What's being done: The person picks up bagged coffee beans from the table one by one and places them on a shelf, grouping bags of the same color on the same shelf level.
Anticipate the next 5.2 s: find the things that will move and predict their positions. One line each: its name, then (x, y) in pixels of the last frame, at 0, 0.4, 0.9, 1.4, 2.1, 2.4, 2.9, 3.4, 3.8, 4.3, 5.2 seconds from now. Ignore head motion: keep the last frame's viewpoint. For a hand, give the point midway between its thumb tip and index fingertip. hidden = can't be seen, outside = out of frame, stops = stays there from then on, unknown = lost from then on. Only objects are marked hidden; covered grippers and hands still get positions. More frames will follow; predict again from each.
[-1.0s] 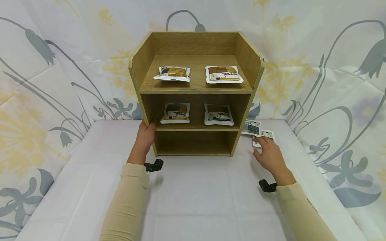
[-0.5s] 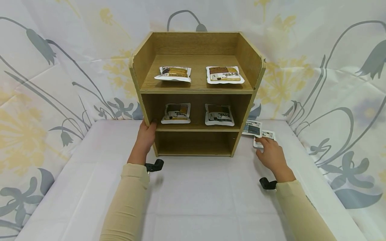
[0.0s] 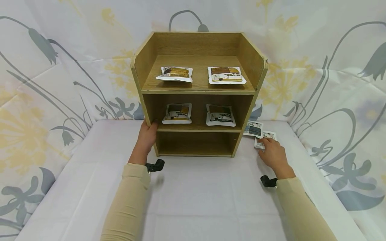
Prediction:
dark green and white coffee bag: (265, 139) (265, 139) (265, 138) (265, 138) (266, 139) (266, 142) (262, 146) (259, 151) (256, 154) (252, 157) (239, 160)
right hand: (261, 145) (261, 147) (261, 147) (261, 147) (262, 145) (264, 146) (265, 149) (264, 151) (263, 152) (261, 151) (246, 151)

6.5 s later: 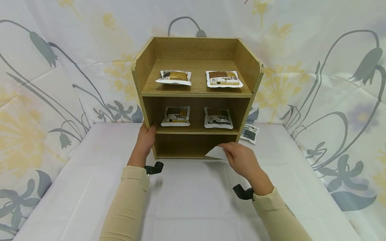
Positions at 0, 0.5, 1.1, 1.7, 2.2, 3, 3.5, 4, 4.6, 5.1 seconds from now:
dark green and white coffee bag: (217, 153) (215, 151) (211, 154) (213, 151) (213, 149) (213, 144) stops
right hand: (222, 148) (219, 146) (214, 153) (212, 158) (212, 157) (211, 153) (211, 152) (212, 153) (211, 155) (216, 158)

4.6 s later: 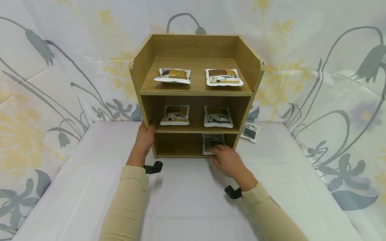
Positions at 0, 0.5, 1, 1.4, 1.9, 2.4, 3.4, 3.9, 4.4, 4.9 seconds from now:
right hand: (211, 154) (216, 157) (224, 158) (228, 159) (237, 156) (241, 150) (241, 140) (240, 137) (241, 136) (239, 132)

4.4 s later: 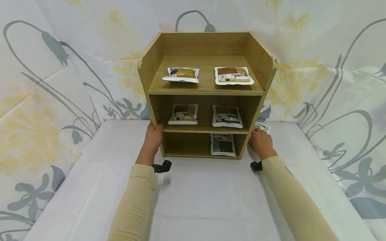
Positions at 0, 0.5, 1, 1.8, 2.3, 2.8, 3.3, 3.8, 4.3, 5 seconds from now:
dark green and white coffee bag: (261, 129) (261, 128) (262, 128) (259, 133) (254, 137) (255, 139) (258, 143) (260, 151) (258, 156) (243, 163)
right hand: (251, 137) (249, 132) (252, 134) (252, 139) (256, 141) (258, 140) (264, 139) (266, 142) (265, 147) (248, 153)

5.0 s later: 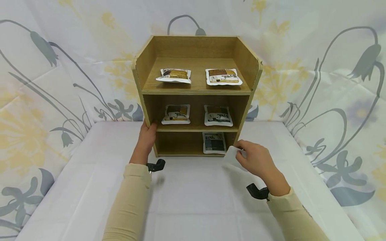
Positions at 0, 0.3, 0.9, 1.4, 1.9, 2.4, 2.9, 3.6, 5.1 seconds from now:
dark green and white coffee bag: (234, 158) (227, 158) (213, 155) (204, 153) (193, 151) (186, 150) (180, 149) (178, 147) (181, 140)
right hand: (239, 150) (232, 149) (218, 148) (209, 147) (199, 145) (191, 144) (183, 145) (179, 151) (177, 149)

